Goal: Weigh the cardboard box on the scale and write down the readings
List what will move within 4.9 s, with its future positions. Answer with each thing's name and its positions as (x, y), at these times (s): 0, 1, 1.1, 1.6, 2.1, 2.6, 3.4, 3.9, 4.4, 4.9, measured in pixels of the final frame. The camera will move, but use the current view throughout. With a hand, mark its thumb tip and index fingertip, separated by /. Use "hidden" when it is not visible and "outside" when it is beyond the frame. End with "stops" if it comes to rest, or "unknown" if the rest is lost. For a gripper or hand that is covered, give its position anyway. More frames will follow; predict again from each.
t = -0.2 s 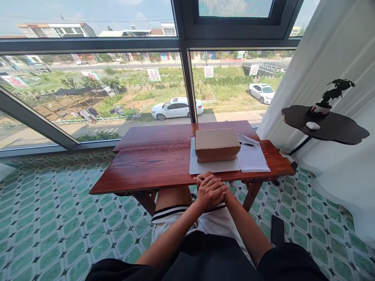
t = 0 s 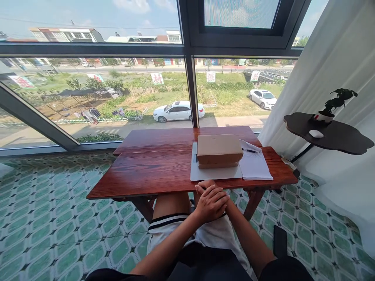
brown cardboard box: (219, 151) (219, 149) (219, 149) (219, 148) (216, 146) (201, 144) (171, 150) (163, 154) (162, 156) (161, 157)
left hand: (224, 205)/(229, 197) (203, 152)/(196, 144) (203, 152)/(198, 144) (201, 151)/(197, 144) (197, 150)/(193, 141) (181, 149)/(178, 140) (149, 158)/(146, 149) (142, 163)/(138, 153) (141, 165)/(137, 155) (141, 166)/(138, 157)
right hand: (212, 198)/(220, 186) (239, 150)/(242, 146) (239, 150)/(240, 147) (240, 151)/(240, 147) (237, 148)/(238, 144) (222, 146)/(224, 141) (191, 150)/(195, 145) (181, 153)/(187, 147) (178, 156)/(186, 149) (177, 156)/(186, 149)

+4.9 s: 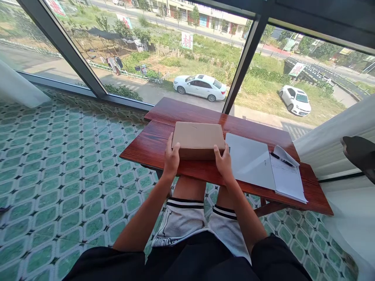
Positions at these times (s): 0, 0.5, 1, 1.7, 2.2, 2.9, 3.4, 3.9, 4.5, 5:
black pen: (282, 159) (282, 159) (282, 159) (282, 159) (282, 158) (279, 159) (302, 172) (304, 170) (304, 172) (301, 170)
left hand: (178, 144)/(175, 133) (178, 143)/(167, 128) (204, 147)/(217, 134) (283, 204)/(300, 207) (285, 206)/(295, 207) (282, 208)/(292, 207) (281, 208)/(292, 208) (281, 209)/(290, 207) stops
right hand: (216, 146)/(223, 139) (217, 146)/(221, 138) (243, 145)/(234, 146) (290, 151)/(279, 152) (290, 159)/(286, 158) (284, 162)/(284, 162) (296, 161)/(297, 167) (288, 160)/(290, 169) (284, 162)/(288, 169) (285, 162)/(285, 170)

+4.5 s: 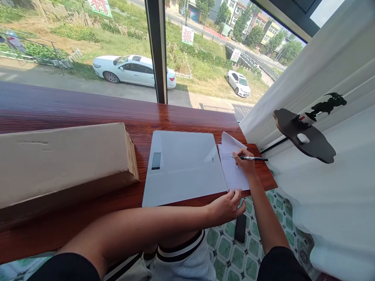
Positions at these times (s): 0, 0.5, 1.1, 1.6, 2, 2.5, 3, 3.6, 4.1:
black pen: (251, 158) (248, 156) (247, 155) (248, 155) (249, 155) (248, 154) (249, 155) (258, 159) (236, 147)
right hand: (233, 152)/(237, 158) (233, 151)/(236, 159) (233, 151)/(234, 159) (234, 151)/(235, 159) (235, 150)/(236, 158) (234, 151)/(235, 159) (235, 151)/(235, 159) (248, 146)/(248, 149) (244, 152)/(245, 147)

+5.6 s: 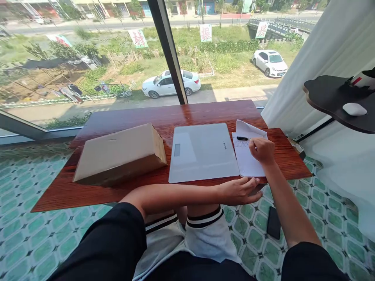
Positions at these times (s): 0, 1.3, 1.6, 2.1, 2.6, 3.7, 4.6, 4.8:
brown cardboard box: (121, 155) (121, 155) (121, 155) (121, 155) (131, 156) (134, 155) (128, 155) (128, 156)
left hand: (248, 197)/(262, 194) (116, 186)/(114, 184) (66, 188)/(54, 185) (58, 179)/(74, 166) (74, 173)/(85, 164) unknown
right hand: (251, 141)/(254, 148) (250, 143)/(254, 150) (249, 143)/(254, 149) (246, 145)/(252, 149) (244, 146)/(251, 150) (152, 151)/(167, 139) (148, 154)/(153, 144) (150, 154)/(153, 145)

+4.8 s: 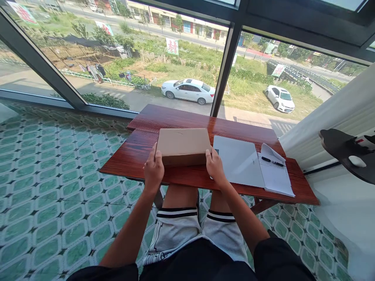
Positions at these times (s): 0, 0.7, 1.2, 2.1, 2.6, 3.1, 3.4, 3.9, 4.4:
brown cardboard box: (183, 147) (186, 142) (203, 141) (247, 144) (249, 148) (248, 150) (248, 150) (249, 150) (253, 152)
left hand: (159, 151)/(160, 144) (159, 147)/(159, 139) (176, 145)/(175, 134) (226, 145)/(224, 135) (230, 147)/(227, 138) (229, 147)/(226, 139) (229, 148)/(226, 139) (231, 149)/(227, 140) (222, 148)/(220, 138)
right hand: (208, 150)/(205, 144) (212, 149)/(208, 143) (230, 149)/(226, 141) (276, 157)/(265, 153) (278, 158)/(266, 156) (276, 158)/(264, 157) (275, 159)/(265, 158) (276, 160)/(266, 157) (290, 167)/(285, 162)

